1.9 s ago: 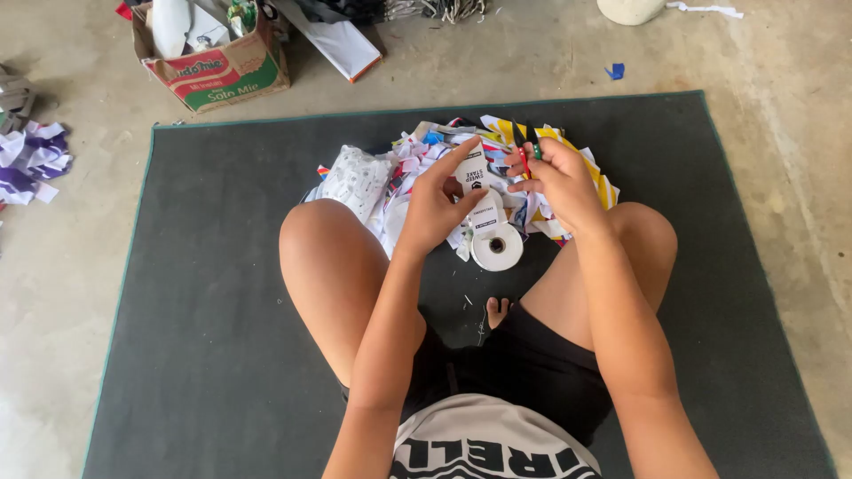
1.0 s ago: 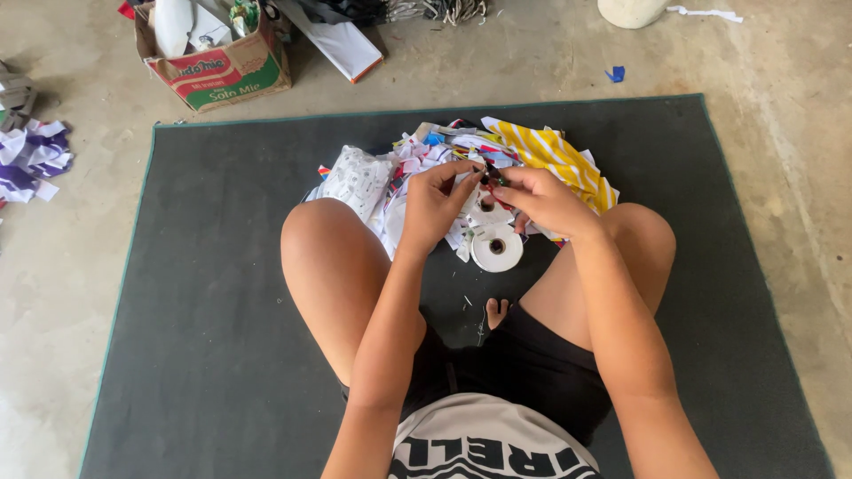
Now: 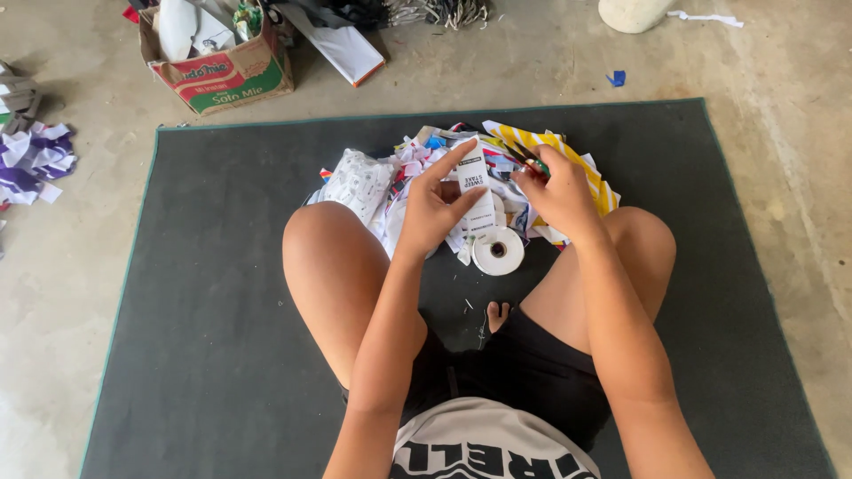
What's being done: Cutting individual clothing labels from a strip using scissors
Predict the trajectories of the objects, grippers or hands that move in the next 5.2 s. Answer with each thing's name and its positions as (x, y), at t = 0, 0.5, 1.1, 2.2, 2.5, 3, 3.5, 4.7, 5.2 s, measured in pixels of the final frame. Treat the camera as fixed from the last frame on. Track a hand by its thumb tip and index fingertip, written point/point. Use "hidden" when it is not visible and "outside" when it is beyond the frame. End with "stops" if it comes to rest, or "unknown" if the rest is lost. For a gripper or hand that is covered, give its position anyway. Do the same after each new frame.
small scissors with red and green handles: (523, 158) (516, 175) (508, 178) (507, 179) (506, 179) (507, 180) (506, 180) (504, 182) (508, 176)
white printed label strip: (474, 186) (484, 195) (486, 198) (485, 200) (485, 200) (488, 201) (488, 203) (490, 205) (480, 198)
left hand: (482, 192)/(474, 140) (487, 193)/(487, 156) (488, 197)/(488, 160) (490, 196)/(492, 163) (492, 198)/(495, 160) (494, 199)/(495, 161) (494, 199)/(497, 160) (495, 199)/(498, 161) (484, 195)/(484, 156)
right hand: (517, 171)/(525, 159) (509, 180)/(529, 185) (513, 184)/(523, 188) stops

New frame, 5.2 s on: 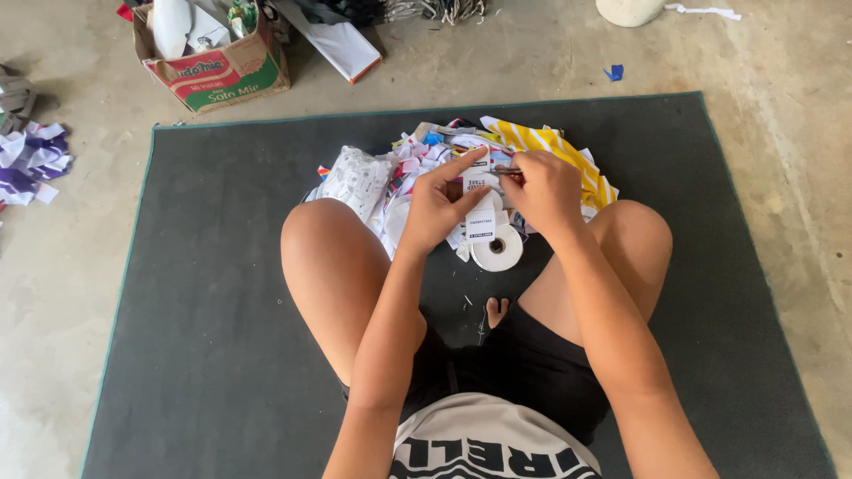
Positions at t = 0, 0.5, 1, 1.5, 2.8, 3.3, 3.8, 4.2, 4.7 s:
small scissors with red and green handles: (506, 170) (538, 157) (629, 132) (632, 131) (558, 143) (568, 138) (515, 178) (509, 176) (528, 164)
white printed label strip: (478, 193) (497, 177) (560, 181) (568, 153) (514, 180) (514, 209) (480, 193) (476, 180) (484, 199)
cut white clothing label: hidden (484, 237) (464, 297) (430, 229) (414, 221) (414, 221) hidden hidden hidden
left hand: (482, 190)/(482, 151) (492, 215)/(502, 183) (490, 288)/(519, 269) (443, 216)/(439, 206) (512, 205)/(499, 160) (522, 215)/(520, 174) (475, 177)/(470, 161) (479, 185)/(473, 163) (488, 191)/(481, 159)
right hand: (506, 171)/(520, 180) (514, 153)/(489, 145) (614, 108)/(586, 104) (613, 109)/(591, 108) (531, 144)/(516, 134) (540, 141)/(534, 122) (489, 201)/(486, 157) (507, 202)/(503, 188) (520, 169)/(515, 170)

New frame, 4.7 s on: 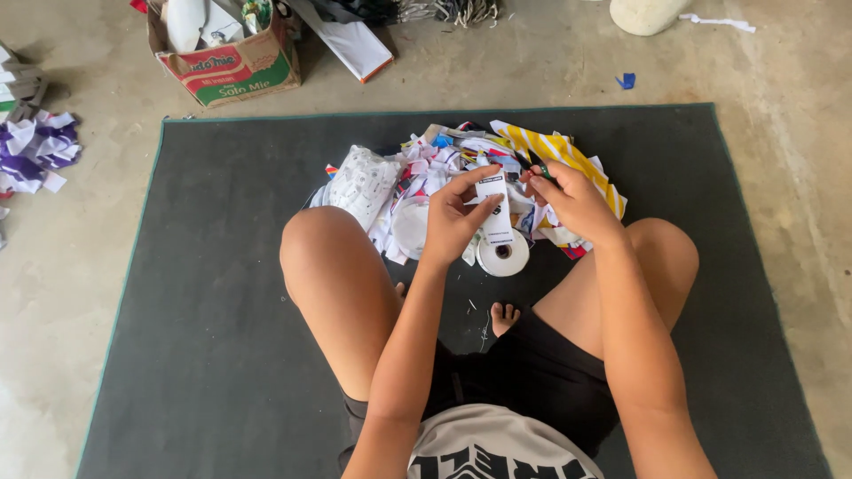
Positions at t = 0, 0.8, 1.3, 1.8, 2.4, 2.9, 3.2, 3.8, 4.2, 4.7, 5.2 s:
small scissors with red and green handles: (539, 172) (527, 187) (525, 187) (523, 188) (526, 183) (532, 178) (537, 179) (529, 183) (525, 184) stops
left hand: (498, 197)/(493, 165) (508, 205)/(504, 171) (507, 200)/(505, 174) (505, 201)/(505, 177) (499, 195)/(497, 170) (495, 195)/(490, 169) (503, 202)/(495, 167) (503, 198)/(499, 171) (500, 203)/(499, 177) (501, 202)/(502, 172) (504, 205)/(506, 172)
right hand: (531, 176)/(526, 177) (525, 188)/(537, 193) (525, 190)/(537, 196) (524, 191)/(536, 198) (526, 187)/(542, 193) (538, 182)/(551, 189) (537, 184)/(556, 190) (530, 182)/(548, 194) (525, 187)/(542, 194) (526, 192)/(538, 197) (527, 191)/(536, 198)

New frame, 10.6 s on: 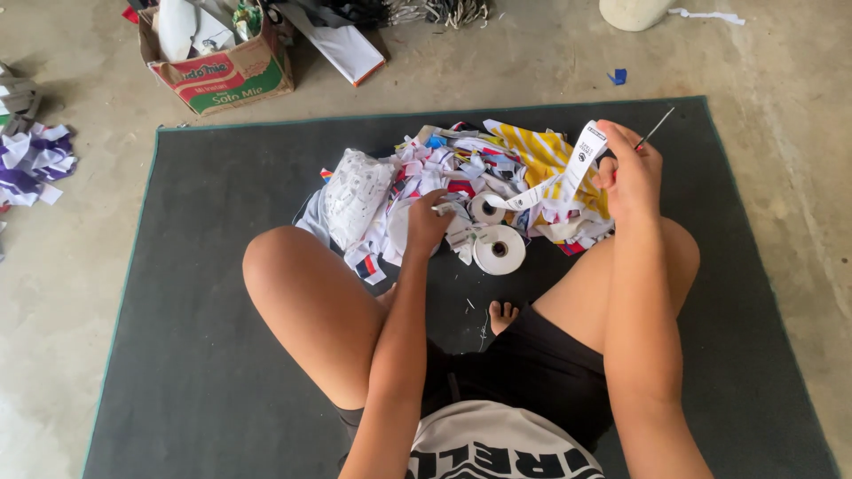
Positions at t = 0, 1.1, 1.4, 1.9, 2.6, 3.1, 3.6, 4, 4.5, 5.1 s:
small scissors with red and green handles: (644, 138) (548, 160) (566, 150) (555, 149) (529, 176) (518, 185) (513, 186) stops
white printed label strip: (580, 160) (507, 185) (514, 211) (513, 228) (487, 199) (491, 205) stops
cut white clothing label: (446, 210) (414, 225) (414, 225) (414, 225) hidden hidden hidden hidden hidden hidden
left hand: (451, 212)/(448, 190) (508, 207)/(488, 157) (516, 224)/(518, 184) (514, 225)/(517, 188) (487, 199)/(483, 161) (497, 205)/(492, 171) stops
right hand: (604, 127)/(601, 124) (515, 168)/(506, 161) (530, 151)/(518, 146) (524, 156)/(521, 138) (502, 191)/(515, 192) (507, 178)/(533, 191) (516, 189)/(527, 192) stops

